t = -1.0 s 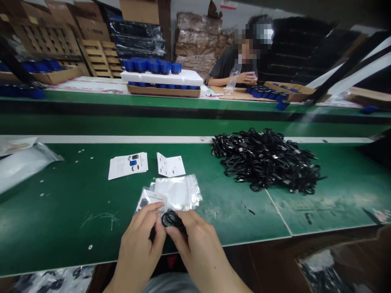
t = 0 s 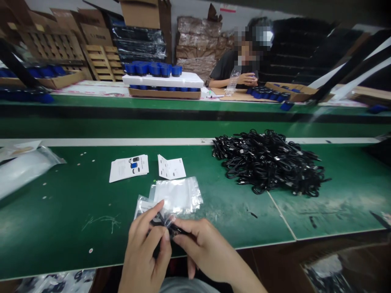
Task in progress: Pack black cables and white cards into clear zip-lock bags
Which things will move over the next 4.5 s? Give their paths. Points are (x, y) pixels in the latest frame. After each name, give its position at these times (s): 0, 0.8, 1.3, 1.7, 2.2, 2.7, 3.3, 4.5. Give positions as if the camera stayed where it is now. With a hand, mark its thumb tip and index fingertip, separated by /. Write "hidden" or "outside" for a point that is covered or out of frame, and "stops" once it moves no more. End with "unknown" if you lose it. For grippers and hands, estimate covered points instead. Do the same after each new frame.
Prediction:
coiled black cable: (170, 227) (168, 231) (163, 237) (162, 235) (166, 220) (169, 228) (168, 229) (171, 236)
clear zip-lock bag with card: (153, 213) (168, 233) (168, 240) (166, 235) (168, 223) (170, 226) (170, 226) (171, 233)
left hand: (163, 234)/(169, 241) (161, 242)/(167, 254) unknown
right hand: (174, 236)/(159, 236) (177, 224)/(181, 232) (182, 230)/(170, 227) (185, 226)/(174, 224) (179, 218)/(176, 202) (186, 209)/(186, 219) (186, 210)/(186, 222) (178, 215)/(175, 226)

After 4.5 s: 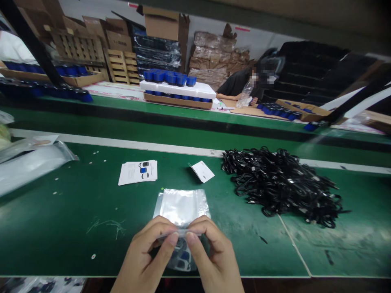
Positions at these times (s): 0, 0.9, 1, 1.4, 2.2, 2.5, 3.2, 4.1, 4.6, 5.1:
coiled black cable: (181, 255) (131, 284) (131, 284) hidden hidden hidden hidden hidden hidden hidden
clear zip-lock bag with card: (181, 251) (135, 281) (135, 281) hidden hidden hidden hidden hidden hidden hidden
clear zip-lock bag: hidden hidden hidden (181, 210) (171, 255) (164, 236) (171, 215) (157, 196) (150, 189) (164, 201)
folded white instruction card: (202, 172) (202, 172) (202, 172) (202, 172) (202, 172) (202, 172) (202, 172) (197, 178) (168, 236) (185, 259)
left hand: (176, 234)/(182, 241) (145, 244)/(149, 261) unknown
right hand: (190, 232)/(186, 244) (167, 256)/(164, 245) (170, 248)/(168, 231) (193, 229)/(181, 225) (196, 243)/(201, 226) (183, 247)/(197, 237) (177, 249)/(167, 231) (204, 183)/(200, 186) (168, 246)/(176, 223) (187, 254)/(178, 255)

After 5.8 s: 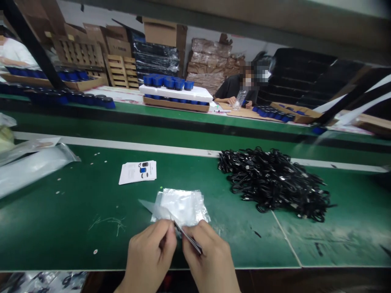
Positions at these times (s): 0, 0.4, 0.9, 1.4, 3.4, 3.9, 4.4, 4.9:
clear zip-lock bag: (159, 214) (162, 207) (157, 221) (165, 223) hidden hidden hidden (158, 214)
folded white instruction card: (188, 237) (187, 236) (170, 227) (162, 221) hidden hidden hidden (158, 211)
coiled black cable: hidden hidden hidden hidden hidden hidden (299, 244) (205, 231)
left hand: (170, 226)/(170, 244) (171, 232)/(173, 243) (171, 237)/(175, 242) (176, 244)/(180, 251) unknown
right hand: (188, 235)/(180, 241) (186, 237)/(180, 247) (183, 236)/(182, 222) (176, 227)/(175, 225) (216, 186)/(210, 171) (322, 193)/(315, 185) (302, 251)/(305, 250) (205, 230)/(210, 220)

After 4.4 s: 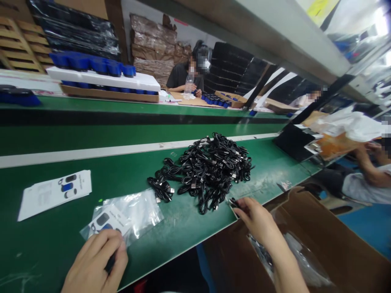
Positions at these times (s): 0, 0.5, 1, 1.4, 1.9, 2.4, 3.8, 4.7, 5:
clear zip-lock bag: hidden (93, 240) (90, 232) (96, 231) (102, 235) (108, 239) (106, 253) (109, 248) (105, 253)
folded white instruction card: hidden (91, 238) (88, 228) (96, 228) (95, 232) (104, 236) (101, 254) (103, 250) (101, 253)
coiled black cable: (235, 206) (151, 235) (143, 237) (131, 267) (128, 251) (125, 241) (115, 254) (113, 250) (110, 251)
right hand: (237, 211)/(239, 209) (151, 234)/(158, 220) (147, 235)/(145, 236) (134, 258)/(134, 266) (132, 244)/(132, 243) (139, 229)/(142, 245) (133, 261)/(117, 265) (130, 246)/(121, 253) (133, 245)/(121, 254)

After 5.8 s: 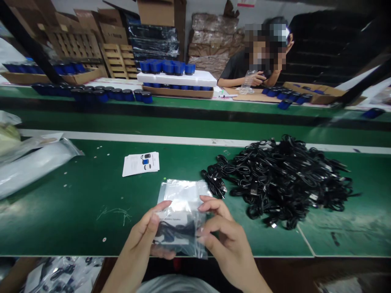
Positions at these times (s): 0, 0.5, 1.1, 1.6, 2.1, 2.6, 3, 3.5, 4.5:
clear zip-lock bag: (179, 234) (180, 227) (180, 241) (180, 230) (180, 231) (185, 230) (186, 236) (187, 236) (188, 250)
folded white instruction card: (175, 230) (173, 224) (178, 245) (179, 233) (179, 234) (184, 236) (186, 242) (187, 241) (188, 254)
coiled black cable: (177, 230) (177, 228) (180, 246) (181, 234) (183, 232) (188, 228) (186, 244) (187, 242) (188, 255)
left hand: (160, 210)/(167, 204) (176, 217)/(166, 203) (181, 227)/(181, 239) (174, 214)/(177, 219) (170, 215)/(173, 221) (190, 222)/(189, 218) (181, 225)/(192, 226) (179, 225)/(182, 233) (181, 236)/(183, 244)
right hand: (198, 229)/(198, 236) (198, 227)/(192, 229) (190, 246)/(190, 249) (199, 217)/(198, 223) (199, 217)/(198, 227) (196, 212)/(191, 224) (195, 226)/(185, 231) (196, 224)/(196, 234) (193, 233)/(191, 244)

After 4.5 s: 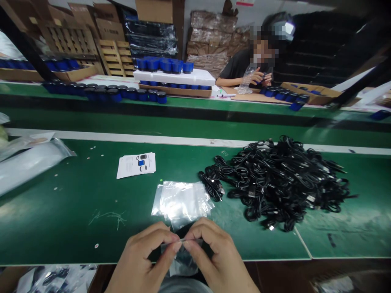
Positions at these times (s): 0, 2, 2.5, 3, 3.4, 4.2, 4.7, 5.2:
stack of clear zip-lock bags: (182, 202) (182, 202) (182, 202) (178, 203) (177, 207) stops
small bunch of black cables: (211, 184) (211, 184) (217, 182) (216, 170) stops
right hand: (189, 239)/(186, 250) (212, 205)/(201, 199) (222, 176)/(208, 175) (192, 221)/(172, 185) (191, 217)/(169, 187) (192, 223)/(173, 186) (194, 218)/(178, 190) (194, 220)/(178, 193)

